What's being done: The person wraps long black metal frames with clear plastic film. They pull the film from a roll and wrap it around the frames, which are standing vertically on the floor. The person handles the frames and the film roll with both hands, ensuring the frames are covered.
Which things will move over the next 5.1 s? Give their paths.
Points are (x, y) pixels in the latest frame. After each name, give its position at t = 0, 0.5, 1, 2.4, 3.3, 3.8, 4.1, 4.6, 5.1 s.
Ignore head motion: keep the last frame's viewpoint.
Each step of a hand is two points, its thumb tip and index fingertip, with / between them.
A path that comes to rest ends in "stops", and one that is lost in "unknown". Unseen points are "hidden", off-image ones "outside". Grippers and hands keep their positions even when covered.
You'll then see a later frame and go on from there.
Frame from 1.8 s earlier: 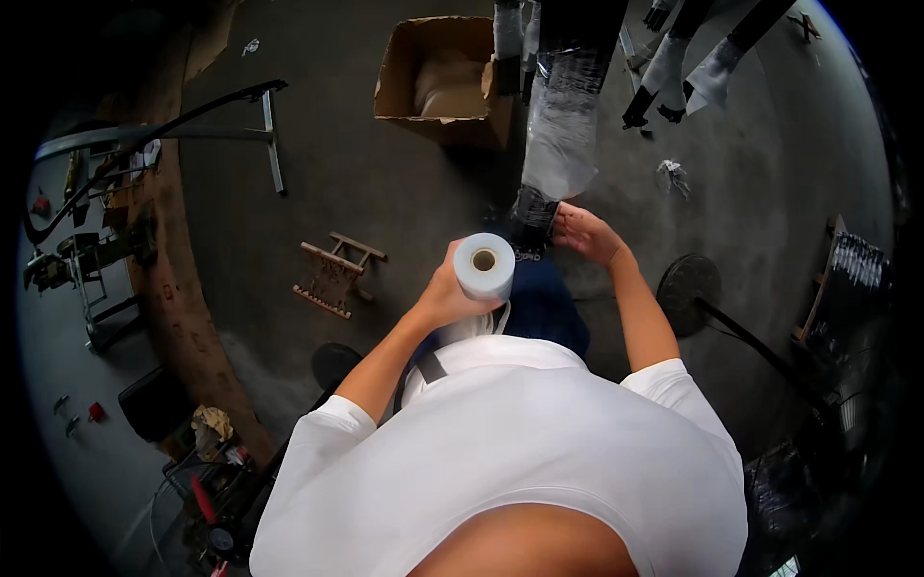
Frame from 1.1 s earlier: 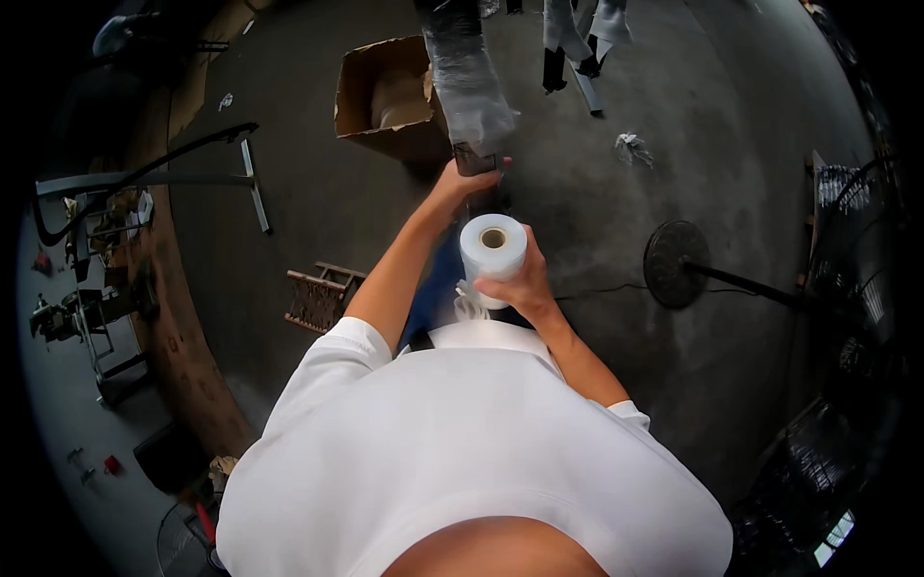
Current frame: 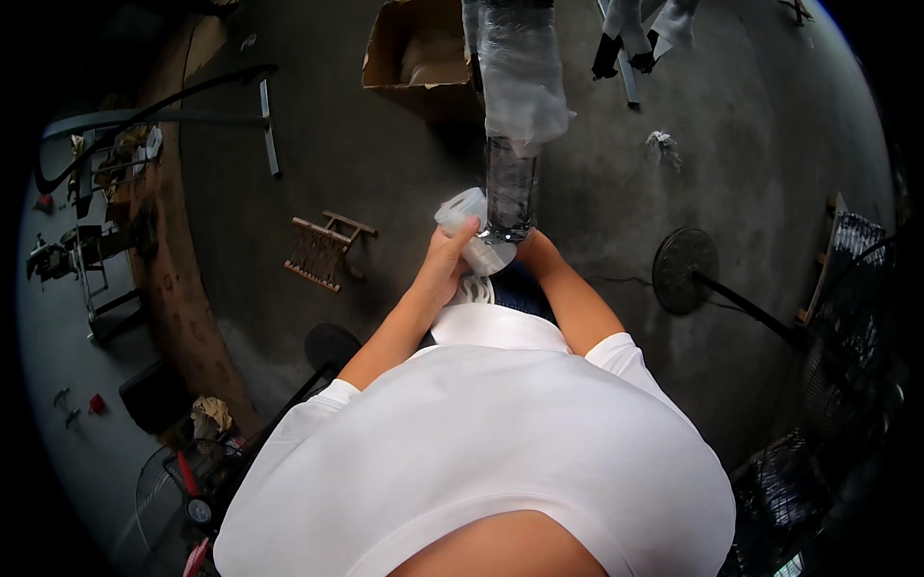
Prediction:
roll of clear plastic film: (474, 231) (455, 233) (486, 232) (500, 239) (507, 240) (429, 218) (431, 155) (468, 133) (557, 182)
bundle of black metal frames: (520, 89) (520, 89) (509, 65) (509, 94) (490, 50) (490, 50) (490, 50) (468, 16) (474, 12)
left hand: (476, 219)/(469, 206) (473, 245)/(445, 213) (497, 154)/(504, 146) (519, 212)/(512, 184) (499, 274)/(498, 216) (440, 238)/(411, 205) (446, 178)/(415, 145) (503, 165)/(476, 135) (504, 163)/(487, 126)
right hand: (485, 230)/(466, 221) (506, 225)/(499, 207) (477, 271)/(503, 196) (519, 228)/(509, 214) (507, 223)/(502, 218) (435, 168)/(417, 171) (446, 166)/(432, 159) (485, 131)/(478, 126) (580, 151)/(532, 155)

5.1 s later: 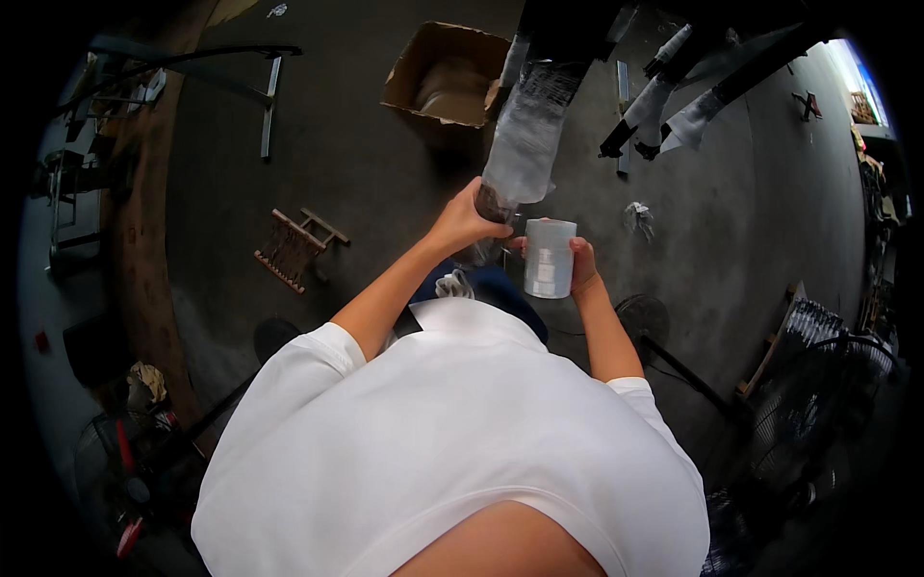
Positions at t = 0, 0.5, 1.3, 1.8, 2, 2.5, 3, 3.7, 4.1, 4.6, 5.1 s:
roll of clear plastic film: (549, 258) (548, 277) (577, 227) (742, 177) (753, 122) (744, 87) (754, 111) (748, 72) (745, 72) (758, 129) (661, 186)
bundle of black metal frames: (537, 104) (552, 90) (563, 58) outside (574, 10) stops
bundle of black metal frames: (657, 89) (657, 89) (657, 89) (657, 89) (657, 89) outside outside outside (719, 13) (689, 77) (699, 85)
left hand: (507, 231)/(498, 191) (512, 240)/(516, 220) (514, 193)/(526, 177) (524, 150)/(533, 140) (632, 92)/(627, 70) (684, 23)/(678, 10) (685, 22)/(682, 14) (668, 16)/(670, 35) (660, 59)/(658, 88) (649, 86)/(656, 107) (640, 90)/(651, 107)
right hand: (577, 237)/(532, 227) (594, 264)/(528, 242) (628, 234)/(574, 185) (777, 195)/(753, 150) (781, 131)/(754, 96) (760, 95)/(743, 70) (771, 118)/(760, 89) (773, 76)/(739, 42) (770, 77)/(737, 38) (792, 135)/(746, 86) (690, 184)/(669, 155)

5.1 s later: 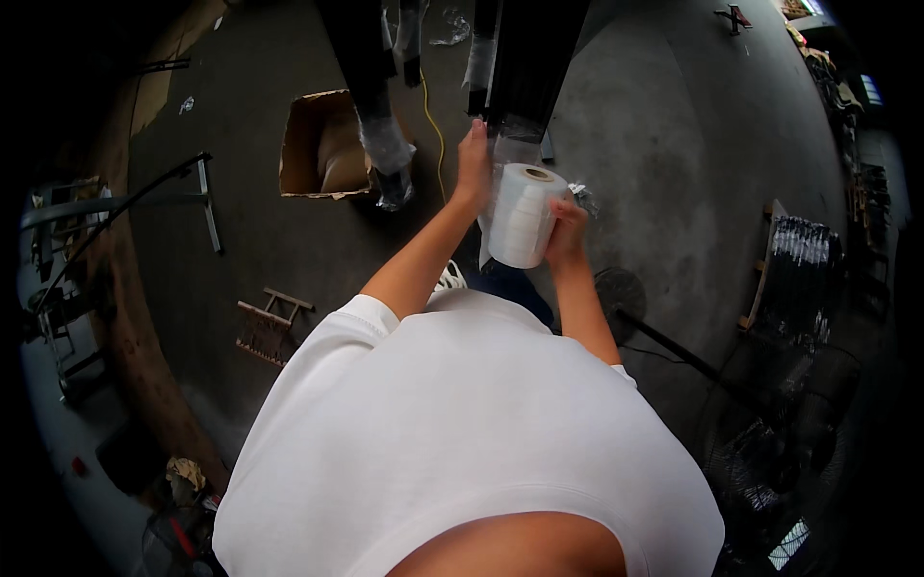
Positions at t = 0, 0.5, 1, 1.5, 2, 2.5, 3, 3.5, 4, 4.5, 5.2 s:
roll of clear plastic film: (525, 215) (518, 229) (539, 227) (553, 215) (538, 201) (546, 212) (547, 196) (547, 223) (546, 209) (573, 193) (544, 193)
bundle of black metal frames: (527, 89) (513, 105) (494, 118) stops
left hand: (473, 119)/(500, 125) (501, 152)/(500, 141) (488, 186)/(503, 170) (498, 187)/(497, 181) (497, 211)/(507, 188) (509, 206)/(523, 185) (521, 199)/(532, 174) (503, 172)/(529, 178) (516, 190)/(514, 189) (484, 149)/(486, 160) (508, 136)/(511, 140)
right hand: (553, 204)/(532, 172) (549, 217)/(522, 179) (594, 226)/(538, 177) (602, 203)/(554, 176) (584, 204)/(549, 197) (590, 196)/(571, 185) (586, 206)/(583, 184) (562, 245)/(565, 189) (554, 228)/(561, 177) (547, 184)/(603, 159) (528, 188)/(571, 159)

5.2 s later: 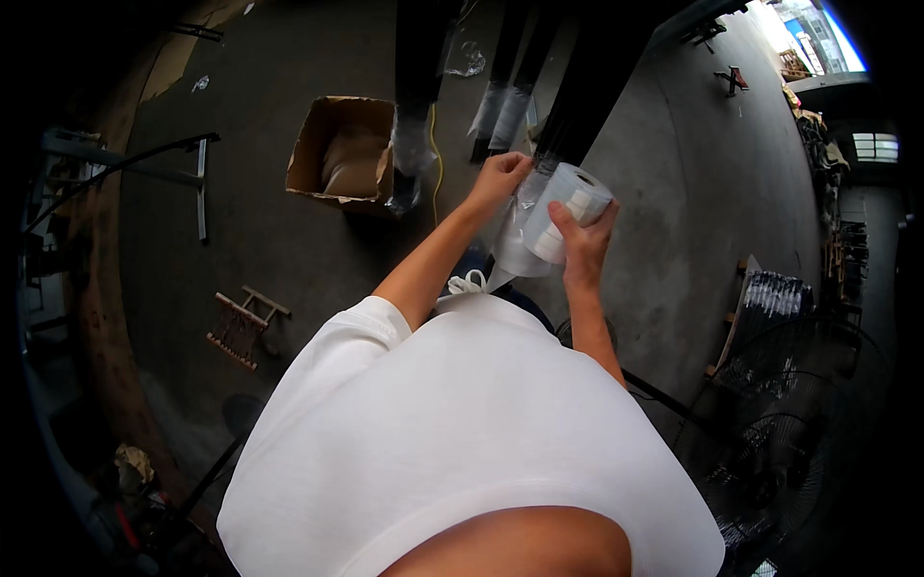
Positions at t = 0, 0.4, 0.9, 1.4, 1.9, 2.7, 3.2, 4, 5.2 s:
roll of clear plastic film: (564, 213) (604, 221) (485, 155) (480, 168) (513, 163) (547, 242) (562, 239) (464, 171) (443, 197)
bundle of black metal frames: (580, 110) (576, 107) (561, 111) (560, 119) (593, 107) (578, 106) (572, 130) (536, 143) (513, 178)
left hand: (531, 163)/(532, 167) (544, 178)/(530, 180) (519, 179)/(509, 182) (485, 188)/(451, 150) (523, 197)/(508, 157) (540, 282)/(529, 219) (544, 273)/(534, 224) (534, 169)/(517, 153) (443, 219)/(438, 184)
right hand: (552, 207)/(589, 188) (592, 210)/(626, 194) (508, 174)/(496, 167) (506, 177)/(496, 167) (547, 193)/(530, 190) (548, 147)/(547, 134) (546, 247)/(571, 225) (510, 188)/(492, 186) (523, 228)/(492, 202)

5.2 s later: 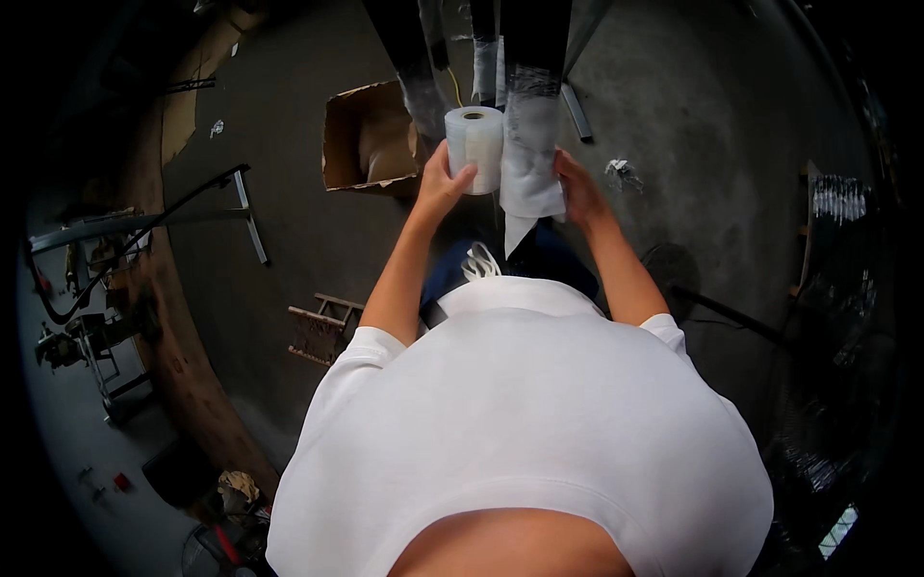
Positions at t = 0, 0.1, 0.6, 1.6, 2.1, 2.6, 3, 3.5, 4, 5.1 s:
roll of clear plastic film: (474, 149) (460, 170) (517, 214) (562, 155) (484, 170) (508, 171) (483, 220) (545, 248) (600, 244) (475, 289)
bundle of black metal frames: (531, 104) (536, 105) (541, 90) (534, 100) (520, 113) (553, 114) (554, 119) (556, 110) (542, 128) (530, 162)
left hand: (480, 169)/(466, 137) (461, 185)/(458, 155) (511, 262)/(496, 202) (555, 119)/(554, 112) (500, 189)/(479, 168) (516, 189)/(514, 169) (464, 230)/(487, 208) (521, 269)/(526, 235) (553, 168)/(541, 151) (497, 320)/(474, 273)
right hand: (561, 155)/(525, 139) (562, 153)/(529, 140) (507, 246)/(543, 198) (554, 168)/(547, 143) (512, 182)/(496, 164) (524, 180)/(558, 118) (536, 161)/(555, 113) (530, 289)/(550, 229) (586, 249)/(603, 219) (535, 206)/(511, 214)

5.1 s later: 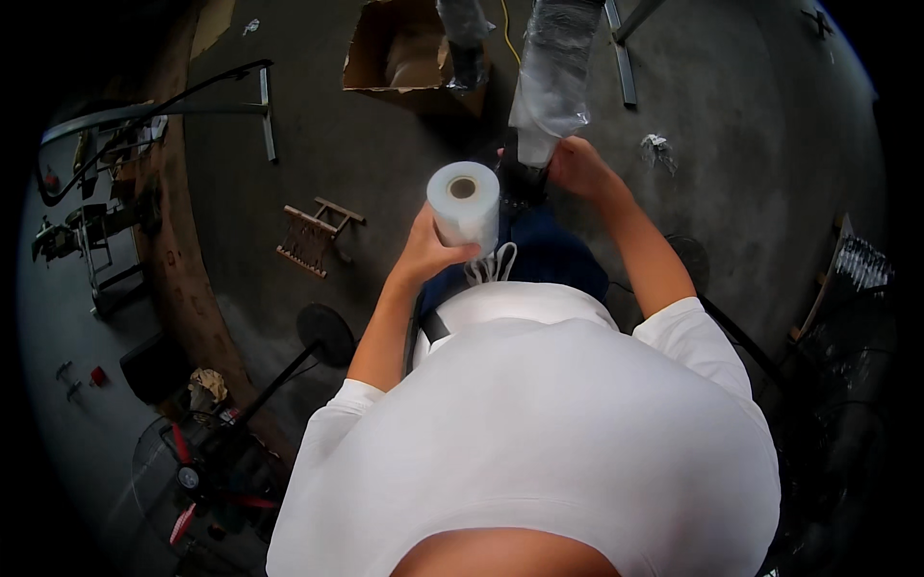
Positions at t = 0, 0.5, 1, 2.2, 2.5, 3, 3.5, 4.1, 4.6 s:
roll of clear plastic film: (463, 206) (561, 242) (601, 190) (488, 256) (526, 269) (624, 231) (640, 259) (466, 201) (462, 283)
bundle of black metal frames: (553, 79) (592, 83) (609, 115) (540, 95) (540, 95) (540, 95) (598, 117) (514, 126) (514, 126)
left hand: (481, 245)/(467, 189) (524, 245)/(523, 188) (606, 174)/(605, 159) (491, 298)/(466, 250) (502, 280)/(502, 227) (529, 155)/(526, 129) (592, 190)/(600, 173) (470, 224)/(445, 175) (466, 314)/(469, 261)
right hand: (551, 133)/(524, 137) (540, 264)/(572, 203) (603, 176)/(589, 165) (541, 265)/(537, 239) (510, 274)/(562, 242) (634, 233)/(626, 197) (648, 257)/(646, 219) (482, 192)/(446, 163) (480, 175)/(457, 164)

